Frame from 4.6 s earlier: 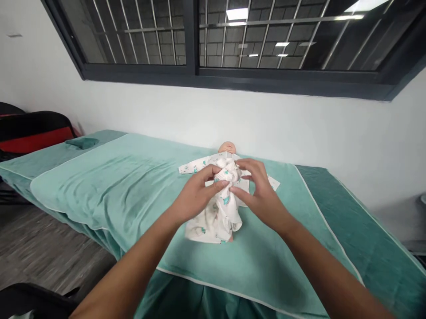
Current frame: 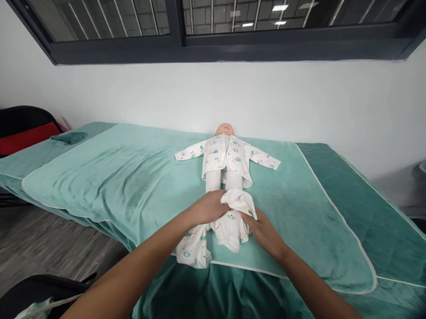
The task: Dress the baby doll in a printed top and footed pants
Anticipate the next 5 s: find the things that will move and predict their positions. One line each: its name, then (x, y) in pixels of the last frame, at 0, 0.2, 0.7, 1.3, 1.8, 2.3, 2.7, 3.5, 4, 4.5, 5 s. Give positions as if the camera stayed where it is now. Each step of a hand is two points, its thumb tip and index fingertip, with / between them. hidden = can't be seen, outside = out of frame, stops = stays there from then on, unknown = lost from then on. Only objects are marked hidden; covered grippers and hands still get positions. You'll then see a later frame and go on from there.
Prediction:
white printed baby pants: (220, 226) (221, 220) (221, 208) (224, 195) (219, 194) (221, 194) (222, 187) (220, 184) (220, 183) (221, 203) (219, 219)
left hand: (236, 203)/(237, 206) (239, 205)/(243, 199) (236, 186)/(238, 183) (227, 171)/(231, 169) (222, 173)/(220, 168) (226, 170)/(223, 171) (225, 155)/(221, 160) (223, 156)/(224, 160) (221, 161)/(223, 165) (220, 187)/(223, 187) (214, 217)/(211, 213)
right hand: (239, 207)/(233, 202) (249, 201)/(243, 198) (249, 188)/(252, 190) (244, 172)/(245, 171) (224, 177)/(225, 172) (227, 166)/(226, 164) (226, 168)/(221, 161) (221, 175)/(214, 170) (219, 164)/(215, 161) (217, 187)/(217, 184) (220, 198)/(219, 196)

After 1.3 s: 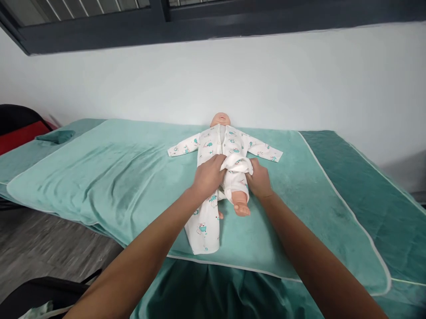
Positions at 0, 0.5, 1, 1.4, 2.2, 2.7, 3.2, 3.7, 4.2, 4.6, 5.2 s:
white printed baby pants: (221, 193) (214, 193) (217, 193) (217, 186) (214, 183) (215, 181) (217, 204) (216, 220) (209, 214) (206, 206) (207, 193)
left hand: (222, 167)/(227, 165) (216, 170)/(214, 165) (220, 167)/(218, 168) (219, 150)/(214, 155) (215, 151)/(218, 156) (213, 157)/(217, 160) (212, 188)/(217, 186) (207, 220)/(206, 214) (196, 212)/(197, 217) (188, 189)/(188, 191) (193, 168)/(192, 170)
right hand: (241, 168)/(243, 166) (217, 175)/(219, 168) (222, 162)/(221, 159) (219, 165)/(215, 157) (213, 174)/(207, 167) (212, 161)/(208, 157) (211, 186)/(211, 182) (215, 197)/(215, 196) (211, 192)/(215, 192) (206, 196)/(210, 192) (211, 179)/(207, 180)

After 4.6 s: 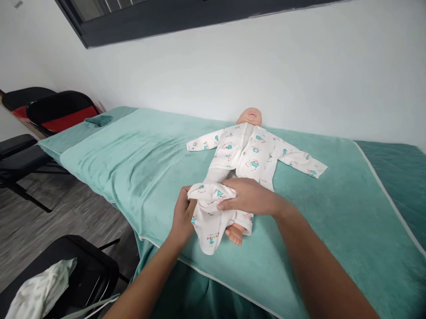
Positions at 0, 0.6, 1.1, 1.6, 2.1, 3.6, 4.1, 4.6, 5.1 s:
white printed baby pants: (217, 213) (220, 197) (223, 196) (227, 199) (228, 203) stops
white printed baby top: (248, 151) (248, 151) (248, 151) (248, 151) (243, 147) (240, 152) (228, 144) stops
left hand: (199, 191)/(198, 193) (208, 167)/(207, 169) (210, 168)/(209, 168) (206, 187)/(208, 176) (219, 168)/(218, 160) (190, 158)/(188, 156) (213, 174)/(213, 173) (209, 187)/(213, 182) (206, 186)/(206, 183)
right hand: (217, 204)/(223, 200) (226, 185)/(222, 184) (224, 178)/(231, 181) (233, 163)/(237, 168) (240, 174)/(249, 169) (313, 190)/(317, 185) (257, 192)/(256, 193) (256, 196)/(262, 197) (261, 181)/(266, 187)

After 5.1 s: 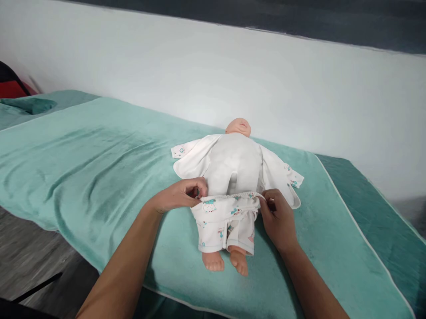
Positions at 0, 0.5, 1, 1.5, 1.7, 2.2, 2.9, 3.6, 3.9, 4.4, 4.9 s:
white printed baby pants: (227, 221) (227, 218) (227, 217) (226, 212) (226, 207) (224, 200) (224, 199) (222, 200) (223, 201) (226, 200) (228, 201)
left hand: (202, 204)/(201, 200) (202, 203)/(202, 198) (202, 204)/(201, 199) (208, 185)/(200, 184) (210, 170)/(204, 170) (214, 162)/(209, 163) (212, 182)/(217, 172) (213, 186)/(222, 173) (215, 186)/(222, 172) (216, 183)/(218, 174) (205, 178)/(206, 171)
right hand: (259, 195)/(264, 202) (257, 189)/(256, 186) (255, 191)/(250, 193) (251, 193)/(243, 187) (250, 191)/(244, 190) (248, 186)/(244, 190) (246, 186)/(243, 187) (232, 196)/(225, 180) (234, 192)/(226, 181) (237, 189)/(233, 182) (252, 182)/(252, 183)

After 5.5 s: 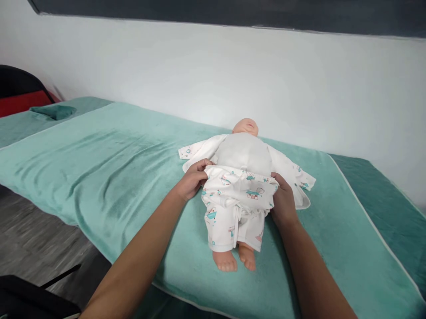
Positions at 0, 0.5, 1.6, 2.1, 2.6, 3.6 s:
left hand: (212, 178)/(210, 171) (214, 174)/(211, 171) (218, 168)/(214, 167) (219, 148)/(216, 153) (220, 160)/(219, 162) (226, 175)/(229, 164)
right hand: (263, 180)/(265, 179) (262, 182)/(262, 179) (270, 181)/(268, 171) (264, 164)/(269, 170) (261, 173)/(262, 171) (252, 171)/(249, 164)

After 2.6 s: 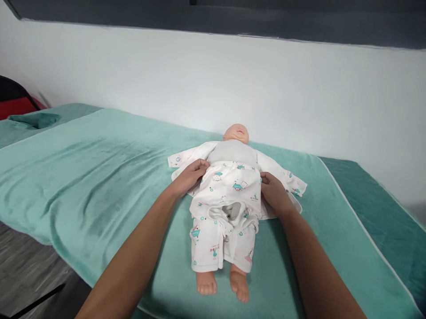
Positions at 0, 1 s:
left hand: (210, 169)/(209, 170) (215, 184)/(219, 172)
right hand: (252, 181)/(254, 178) (242, 179)/(239, 171)

